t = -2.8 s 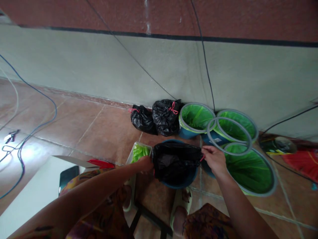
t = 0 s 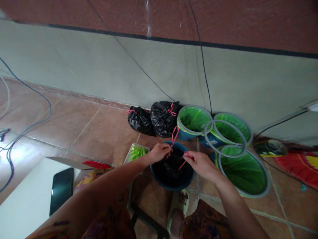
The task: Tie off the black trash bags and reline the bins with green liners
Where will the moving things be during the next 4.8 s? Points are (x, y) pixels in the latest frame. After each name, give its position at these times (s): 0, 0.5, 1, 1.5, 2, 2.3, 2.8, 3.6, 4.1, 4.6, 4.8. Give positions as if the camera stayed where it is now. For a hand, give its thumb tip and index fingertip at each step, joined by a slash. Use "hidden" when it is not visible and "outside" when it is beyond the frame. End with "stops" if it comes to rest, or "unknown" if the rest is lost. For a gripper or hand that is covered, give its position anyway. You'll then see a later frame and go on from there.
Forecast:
black trash bag with red drawstring: (173, 166) (175, 174) (173, 169) (175, 169) (173, 171) (175, 168) (174, 169) (172, 169) (172, 166) (173, 172) (174, 172)
left hand: (173, 149)/(173, 153) (181, 175)/(183, 178) (177, 156)/(177, 162) (172, 161)/(177, 164) (177, 157)/(179, 159) (178, 155)/(177, 158) (178, 158)/(177, 159) (170, 153)/(170, 155) (170, 151)/(172, 153) (179, 164)/(179, 162) (179, 162)/(179, 166)
right hand: (181, 159)/(181, 164) (182, 151)/(178, 154) (180, 158)/(180, 158) (184, 157)/(179, 157) (176, 159)/(173, 158) (181, 154)/(178, 154) (184, 156)/(183, 160) (184, 155)/(188, 162) (191, 156)/(190, 159) (178, 160)/(175, 158) (186, 151)/(184, 142)

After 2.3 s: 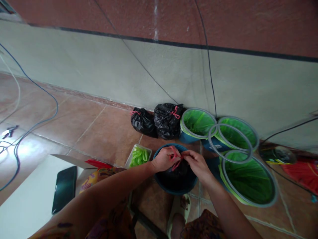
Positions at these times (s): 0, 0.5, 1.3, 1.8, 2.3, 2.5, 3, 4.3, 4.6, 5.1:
left hand: (181, 158)/(180, 161) (181, 161)/(179, 162) (172, 156)/(172, 158) (173, 153)/(175, 156) (182, 167)/(182, 165) (182, 165)/(181, 170) (180, 159)/(178, 162) (176, 161)/(176, 162) (174, 161)/(176, 164) (170, 164)/(172, 157)
right hand: (184, 157)/(180, 157) (187, 159)/(186, 163) (187, 159)/(191, 165) (194, 159)/(192, 162) (182, 163)/(178, 161) (190, 154)/(188, 145) (182, 165)/(179, 167) (178, 162)/(176, 163) (181, 162)/(179, 165) (185, 168)/(183, 157)

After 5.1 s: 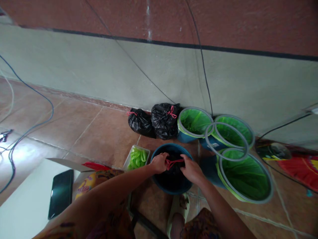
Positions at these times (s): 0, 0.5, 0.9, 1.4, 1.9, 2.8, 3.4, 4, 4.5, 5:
black trash bag with red drawstring: (173, 172) (174, 174) (172, 145) (146, 116) (140, 112) stops
green bin liner: (138, 158) (138, 158) (138, 158) (138, 158) (138, 158) (137, 163) (168, 150) (176, 160) (169, 170) (177, 180)
left hand: (168, 164)/(170, 157) (175, 164)/(176, 163) (146, 126)/(143, 119) (147, 133)/(148, 130) (152, 138)/(154, 134) (123, 161)/(125, 159) (139, 151)/(145, 139) (137, 150)/(144, 147) (161, 160)/(168, 149) (140, 148)/(146, 144)
right hand: (182, 167)/(180, 156) (177, 161)/(173, 160) (161, 103)/(162, 101) (154, 108)/(155, 106) (168, 138)/(169, 138) (131, 150)/(132, 149) (167, 146)/(169, 142) (266, 176)/(274, 178) (246, 196)/(241, 186) (258, 211)/(248, 198)

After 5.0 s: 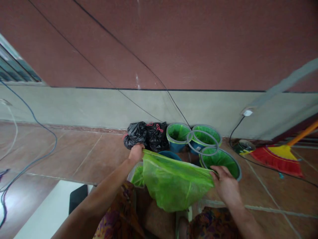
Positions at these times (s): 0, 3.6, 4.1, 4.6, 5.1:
green bin liner: (174, 181) hidden (170, 169) stops

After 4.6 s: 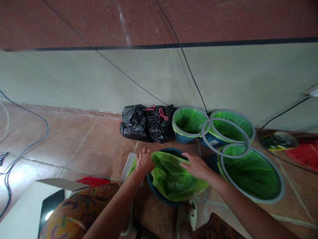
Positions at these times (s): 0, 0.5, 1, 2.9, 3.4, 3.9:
left hand: (150, 161)/(152, 150) (159, 153)/(160, 154) (159, 153)/(161, 154) unknown
right hand: (182, 164)/(181, 155) (190, 162)/(189, 166) (179, 156)/(178, 159) (195, 181)/(195, 180) (196, 188)/(193, 185) (203, 196)/(199, 191)

